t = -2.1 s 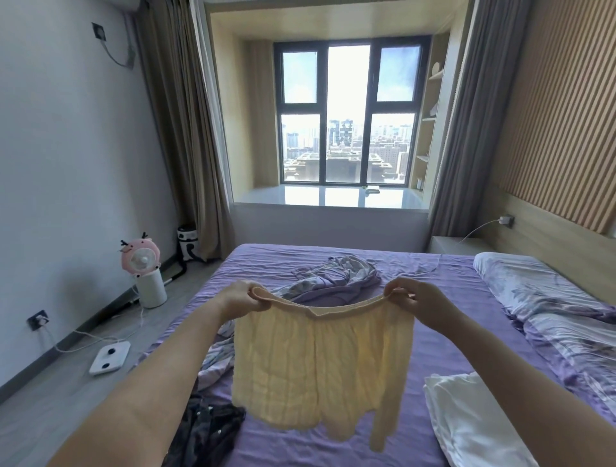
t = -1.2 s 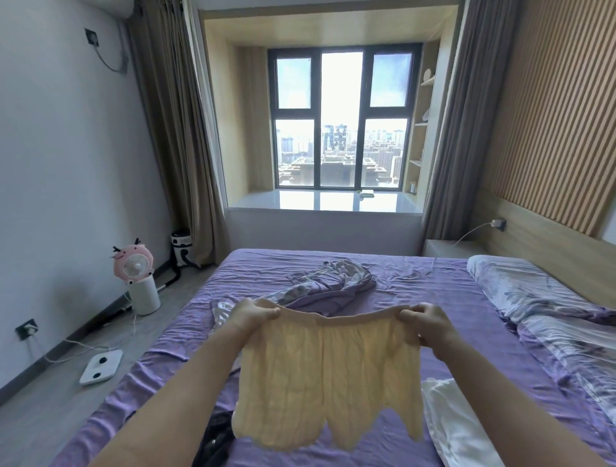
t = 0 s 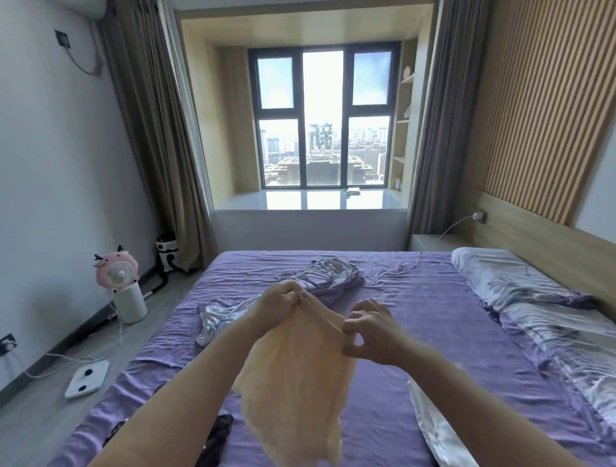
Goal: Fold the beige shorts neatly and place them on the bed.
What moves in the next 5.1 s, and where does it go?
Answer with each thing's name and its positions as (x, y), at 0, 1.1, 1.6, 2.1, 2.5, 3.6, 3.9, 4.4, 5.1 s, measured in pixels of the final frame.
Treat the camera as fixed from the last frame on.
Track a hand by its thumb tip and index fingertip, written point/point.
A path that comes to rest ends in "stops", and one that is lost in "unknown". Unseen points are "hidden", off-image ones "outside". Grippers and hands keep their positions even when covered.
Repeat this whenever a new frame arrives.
beige shorts: (294, 377) outside outside outside outside outside outside outside outside
left hand: (291, 297)/(302, 300) outside outside outside outside outside outside outside outside
right hand: (344, 347)/(349, 337) outside outside outside outside outside outside outside outside

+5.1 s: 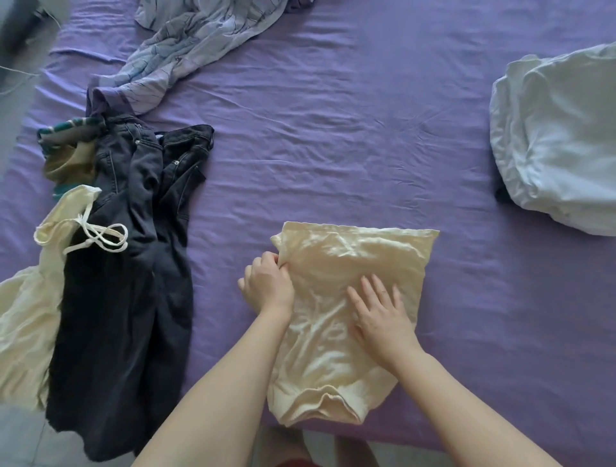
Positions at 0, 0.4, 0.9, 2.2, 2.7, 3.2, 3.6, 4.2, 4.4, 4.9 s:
beige shorts: (339, 313) (334, 313) (334, 313) (334, 312) (337, 299) (330, 291) (330, 291) (322, 292) (327, 295) (394, 284)
left hand: (280, 262)/(274, 262) (323, 303)/(328, 298) (310, 424)/(320, 356) (291, 292)/(300, 273) (296, 266)/(294, 240) (318, 303)/(319, 275) (321, 303)/(319, 274) (291, 262)/(266, 231) (286, 262)/(283, 243) (377, 225)/(384, 214)
right hand: (349, 317)/(348, 281) (330, 336)/(335, 298) (330, 449)/(334, 374) (338, 295)/(331, 285) (360, 255)/(354, 244) (327, 286)/(332, 268) (332, 290)/(330, 266) (356, 253)/(347, 222) (357, 267)/(350, 246) (417, 265)/(423, 256)

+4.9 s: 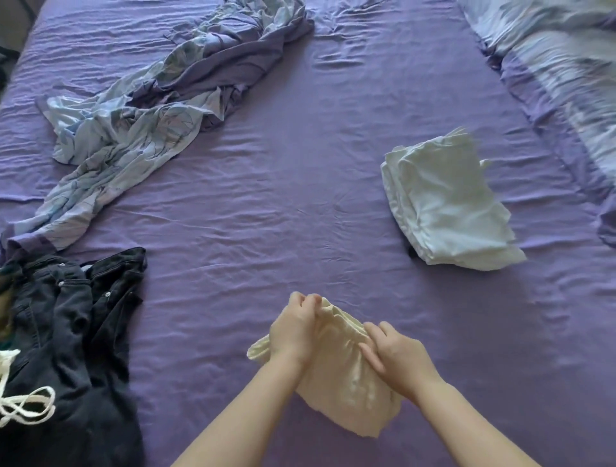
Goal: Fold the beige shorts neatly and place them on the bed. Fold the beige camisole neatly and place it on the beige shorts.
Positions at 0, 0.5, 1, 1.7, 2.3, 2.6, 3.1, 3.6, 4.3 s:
beige shorts: (342, 371) (441, 369) (457, 359) (445, 292) stops
beige camisole: (12, 395) (12, 395) (12, 395) (12, 395) (12, 395) (12, 395) outside outside outside
left hand: (315, 314)/(319, 300) (458, 306)/(461, 292) (453, 356)/(454, 327) (402, 363)/(400, 327) (266, 449)/(244, 451) outside outside outside unknown
right hand: (359, 342)/(363, 329) (488, 345)/(489, 344) (494, 365)/(484, 348) (438, 408)/(439, 365) (281, 440)/(284, 404) outside/(165, 446) outside outside outside

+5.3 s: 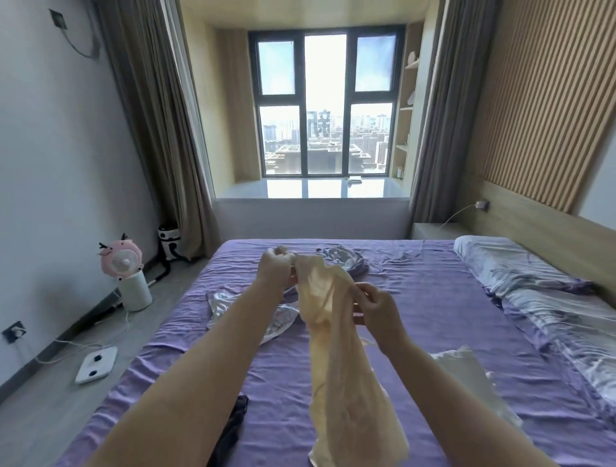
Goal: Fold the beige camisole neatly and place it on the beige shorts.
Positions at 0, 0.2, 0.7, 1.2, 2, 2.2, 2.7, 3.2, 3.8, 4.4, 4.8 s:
beige camisole: (345, 371) (357, 371) (357, 378) (357, 413) outside outside (331, 461) (323, 443) (342, 435) (352, 430) (358, 427)
left hand: (295, 259)/(292, 254) (310, 289)/(299, 292) (356, 330)/(353, 331) (344, 312)/(348, 314) (335, 355)/(327, 362) (335, 358)/(327, 365) (330, 357)/(327, 366) (332, 361)/(332, 369) (338, 328)/(351, 355) (329, 329)/(334, 346) (349, 346)/(340, 348)
right hand: (351, 288)/(345, 293) (361, 270)/(356, 275) (370, 272)/(365, 272) (362, 353)/(361, 337) (324, 408)/(338, 372) (336, 396)/(339, 394) (336, 378)/(332, 376) (368, 340)/(364, 333) (363, 345)/(355, 350) (359, 355)/(362, 356) (366, 337)/(364, 331)

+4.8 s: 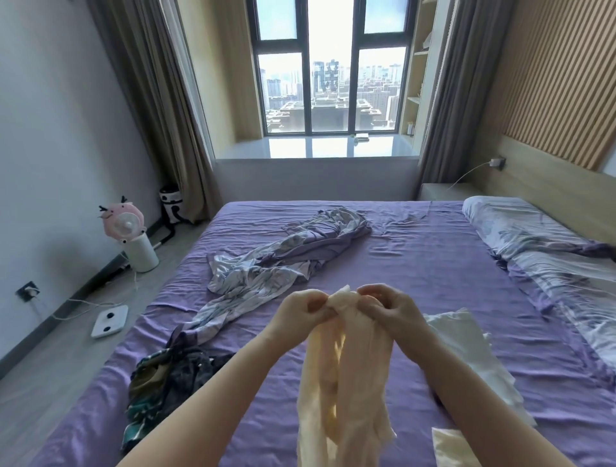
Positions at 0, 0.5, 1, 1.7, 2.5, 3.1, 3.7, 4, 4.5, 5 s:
beige camisole: (345, 390) (338, 378) (346, 393) (336, 376) (277, 371) (317, 392) (308, 366) (283, 354) (324, 381) (334, 405)
left hand: (338, 311)/(329, 313) (339, 271)/(342, 280) (350, 311)/(333, 289) (306, 270)/(311, 282) (281, 243)/(291, 249) (311, 310)/(300, 293) (293, 252)/(292, 255) (262, 249)/(258, 259) (325, 303)/(308, 308) (321, 267)/(314, 275)
right hand: (356, 302)/(355, 296) (350, 304)/(353, 302) (340, 283)/(339, 284) (390, 283)/(385, 281) (301, 312)/(309, 319) (295, 276)/(288, 273) (308, 296)/(322, 295) (312, 275)/(311, 276) (305, 241)/(311, 234) (319, 305)/(318, 293)

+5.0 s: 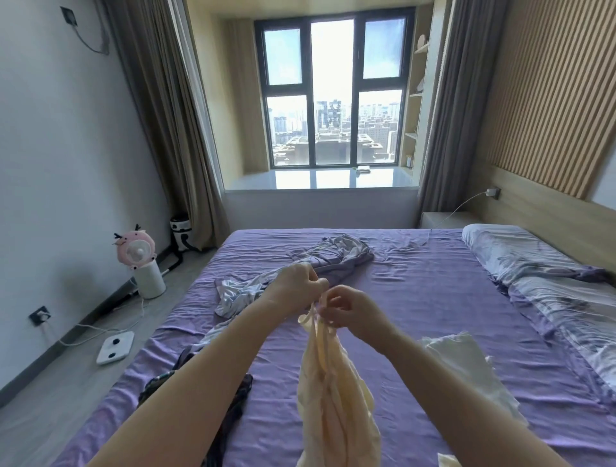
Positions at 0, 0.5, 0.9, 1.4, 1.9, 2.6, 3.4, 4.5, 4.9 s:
beige camisole: (335, 404) (331, 414) (348, 387) (333, 379) (318, 381) (303, 412) outside outside outside
left hand: (323, 280)/(317, 287) (308, 250)/(312, 270) (290, 232)/(290, 221) (334, 289)/(308, 296) (300, 273)/(284, 285) (248, 278)/(256, 278) (192, 274)/(199, 276) (86, 367)/(56, 371) (248, 365)/(239, 374)
right hand: (322, 314)/(321, 304) (333, 307)/(334, 310) (344, 307)/(341, 306) (337, 295)/(346, 293) (365, 314)/(366, 321) (364, 297)/(362, 277) (369, 301)/(351, 288) (384, 411)/(371, 393) (353, 371)/(341, 369)

